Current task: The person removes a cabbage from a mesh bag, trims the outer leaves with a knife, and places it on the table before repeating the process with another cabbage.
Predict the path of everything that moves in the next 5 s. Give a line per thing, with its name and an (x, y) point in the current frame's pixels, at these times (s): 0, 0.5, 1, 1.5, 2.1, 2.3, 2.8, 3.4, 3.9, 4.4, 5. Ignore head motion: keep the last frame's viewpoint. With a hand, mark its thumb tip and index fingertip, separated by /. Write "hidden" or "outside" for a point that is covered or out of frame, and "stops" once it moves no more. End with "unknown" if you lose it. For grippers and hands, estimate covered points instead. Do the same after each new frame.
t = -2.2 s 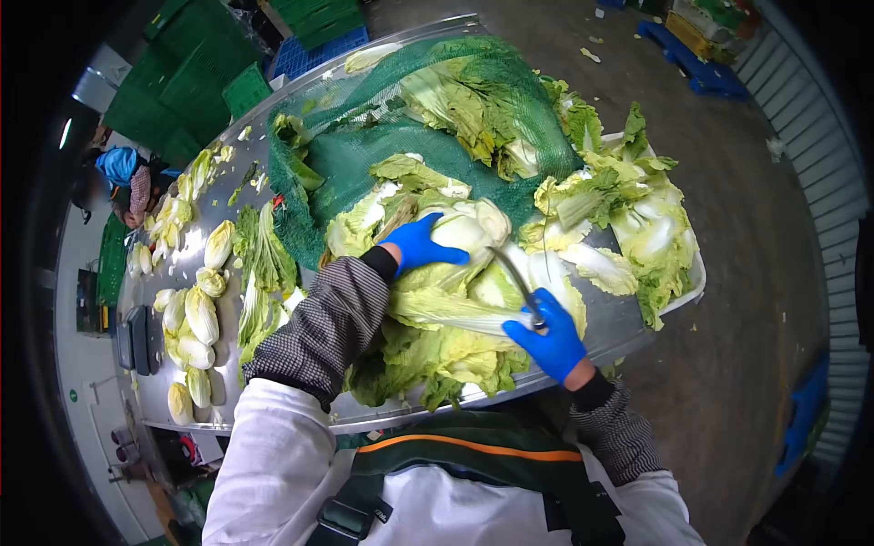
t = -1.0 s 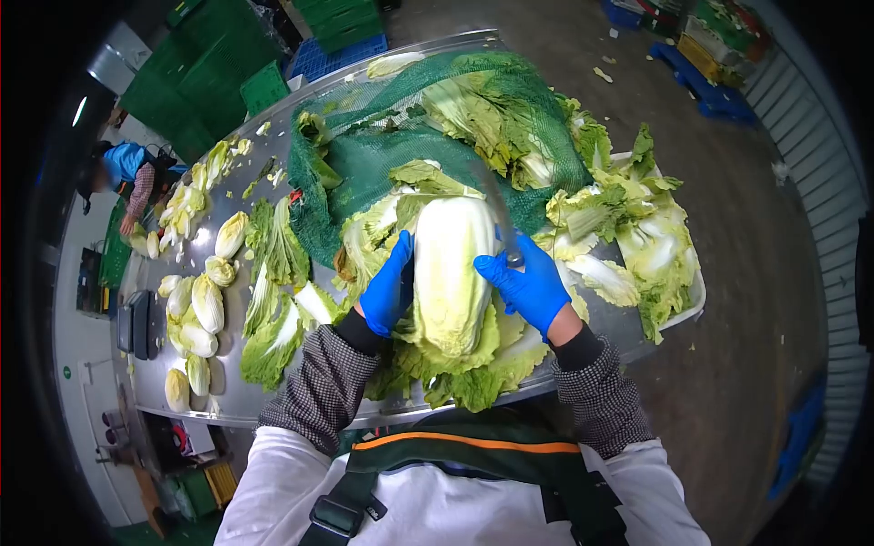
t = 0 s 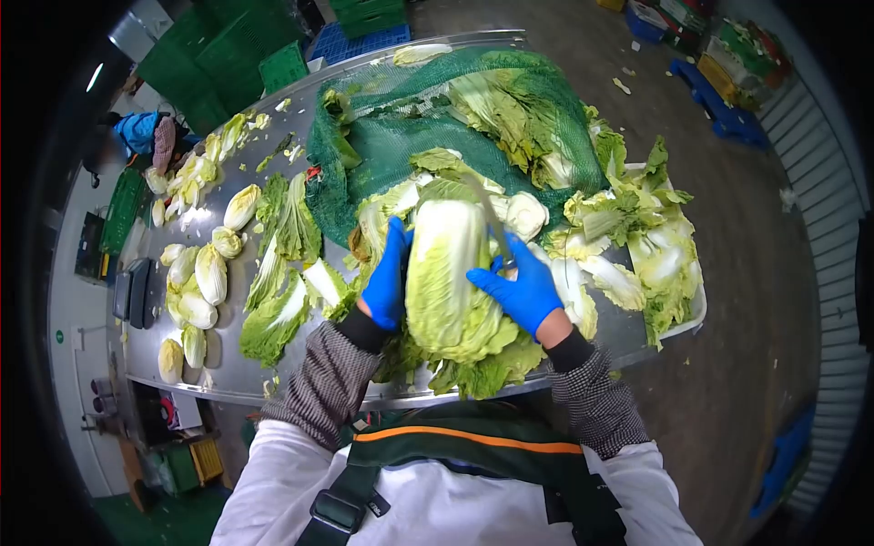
curved metal knife: (494, 227) (473, 258) (471, 241) (529, 249) (445, 239) (481, 254) (426, 252) (459, 262) (428, 257) (438, 263) (491, 243)
large napa cabbage: (448, 277) (445, 287) (461, 293) (425, 270) (436, 294) (436, 291) (430, 295) (438, 289) (443, 289) (439, 300) (435, 324)
left hand: (410, 219)/(453, 220) (402, 246)/(432, 238) (443, 269)/(429, 239) (359, 241)/(398, 231) (408, 263)/(411, 247) (372, 252)/(403, 248) (376, 259)/(410, 254) (383, 260)/(383, 239) (418, 292)/(391, 244) (404, 274)/(410, 248) (396, 268)/(436, 280)
right hand: (467, 275)/(500, 222) (446, 280)/(471, 222) (473, 284)/(480, 237) (534, 292)/(532, 247) (435, 291)/(453, 243) (470, 275)/(487, 247) (419, 295)/(437, 260) (455, 288)/(459, 247) (431, 305)/(442, 254) (428, 312)/(455, 260) (480, 271)/(489, 246)

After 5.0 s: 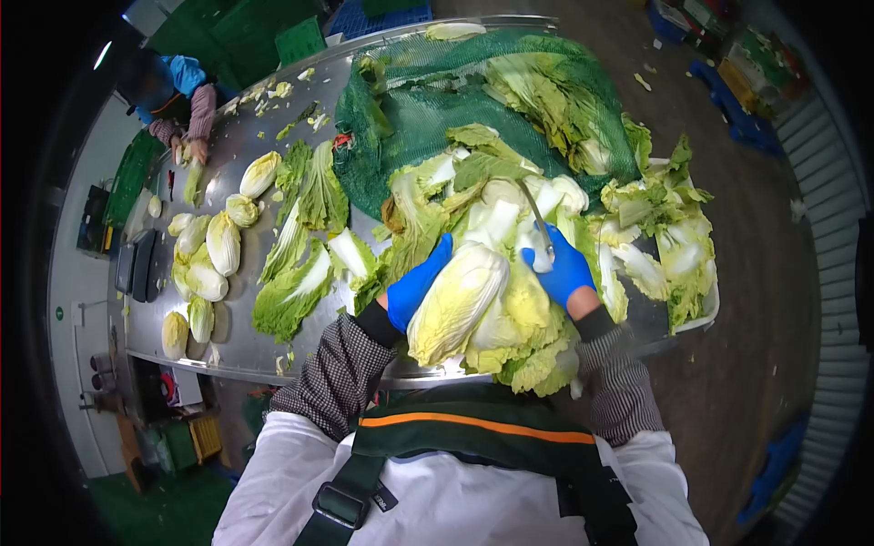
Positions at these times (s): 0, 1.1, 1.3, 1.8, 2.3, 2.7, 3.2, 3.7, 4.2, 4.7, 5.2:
curved metal knife: (538, 221) (491, 217) (479, 217) (405, 254) (416, 290) (521, 292) (524, 288) (526, 283) (530, 287) (574, 217) (512, 231)
large napa cabbage: (457, 303) (444, 289) (442, 270) (314, 244) (192, 220) stops
napa cabbage with loose green leaves: (530, 93) (530, 93) (530, 93) (530, 93) (530, 93) (530, 93) (532, 95) (492, 116) (490, 107) (476, 210) (459, 250)
left hand: (447, 238)/(487, 253) (429, 225)/(498, 244) (404, 212)/(472, 217) (264, 244)/(290, 234) (337, 182)/(337, 168) (524, 106)/(519, 107) (542, 89)/(505, 100) (422, 125)/(394, 109) (512, 106)/(457, 99) (441, 264)/(446, 190) (432, 297)/(426, 234)
right hand: (527, 248)/(535, 223) (534, 245)/(550, 215) (473, 258)/(485, 224) (401, 284)/(407, 257) (441, 318)/(433, 278) (541, 320)/(534, 283) (546, 317)/(543, 291) (545, 317)/(537, 281) (541, 317)/(535, 280) (565, 251)/(565, 247) (517, 251)/(521, 246)

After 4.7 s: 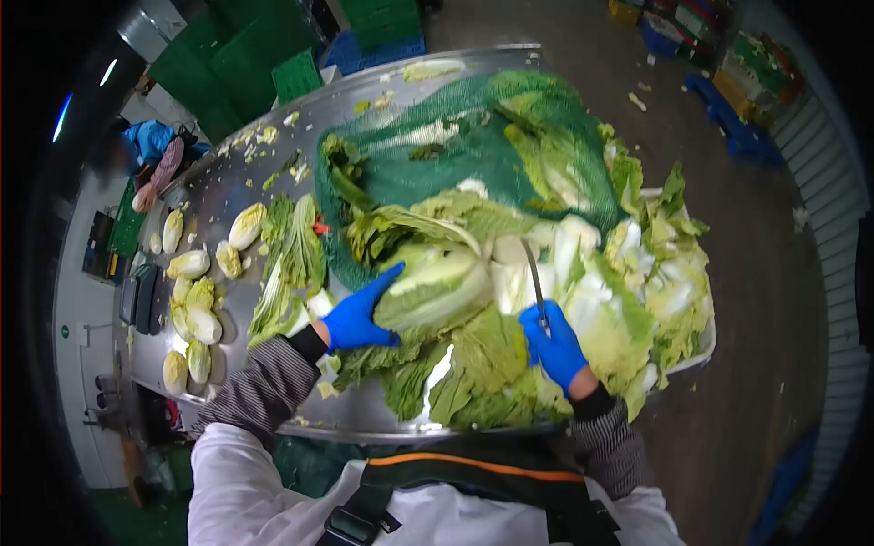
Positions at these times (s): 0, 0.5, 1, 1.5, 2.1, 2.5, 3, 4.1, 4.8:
curved metal knife: (537, 287) (473, 302) (468, 288) (445, 294) (458, 280) (454, 282) (467, 314) (490, 317) (510, 312)
napa cabbage with loose green leaves: (430, 287) (421, 320) (422, 323) (412, 317) (420, 315) (411, 312) (430, 327) (422, 328) (372, 320)
left hand: (398, 340)/(402, 266) (397, 365)/(390, 304) (402, 362)/(387, 310) (386, 349)/(379, 309) (416, 327)/(398, 284) (402, 315)/(385, 281) (431, 356)/(404, 304) (358, 308)/(363, 302) (357, 313)/(364, 266)
right hand: (525, 324)/(526, 319) (477, 323)/(482, 316) (483, 311)/(486, 302) (433, 340)/(455, 310) (453, 317)/(467, 299) (442, 309)/(455, 301) (478, 338)/(478, 329) (483, 361)/(495, 343) (512, 353)/(522, 330)

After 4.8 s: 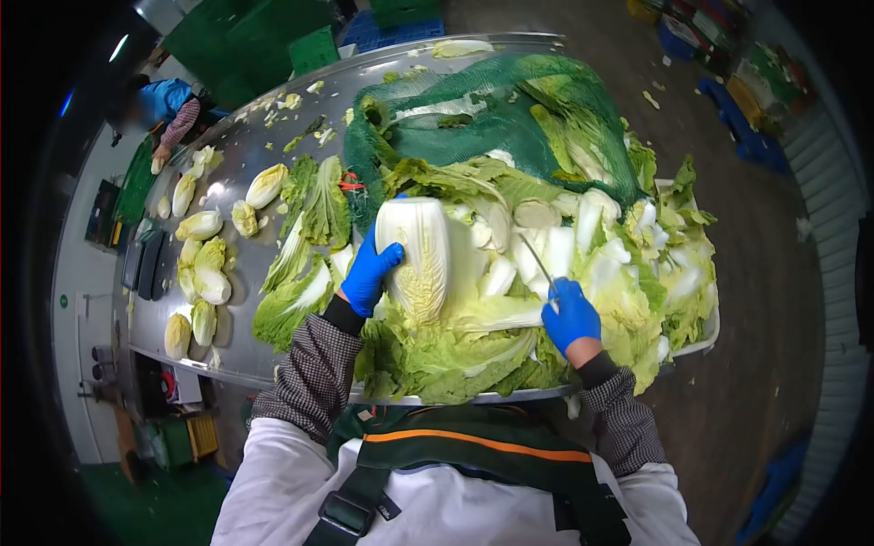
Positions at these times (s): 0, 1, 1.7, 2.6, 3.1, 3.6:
curved metal knife: (541, 268) (471, 242) (472, 244) (493, 243) (514, 237) (490, 246)
napa cabbage with loose green leaves: (414, 259) (445, 293) (452, 304) (453, 301) (454, 293) (451, 300)
left hand: (402, 248)/(406, 210) (452, 274)/(429, 221) (442, 273)/(445, 241) (428, 261)/(449, 253) (406, 246)/(443, 233) (429, 264)/(456, 258)
right hand: (542, 308)/(552, 286) (465, 292)/(481, 248) (484, 289)/(490, 246) (480, 291)/(488, 247) (493, 288)/(512, 242) (475, 294)/(486, 256)

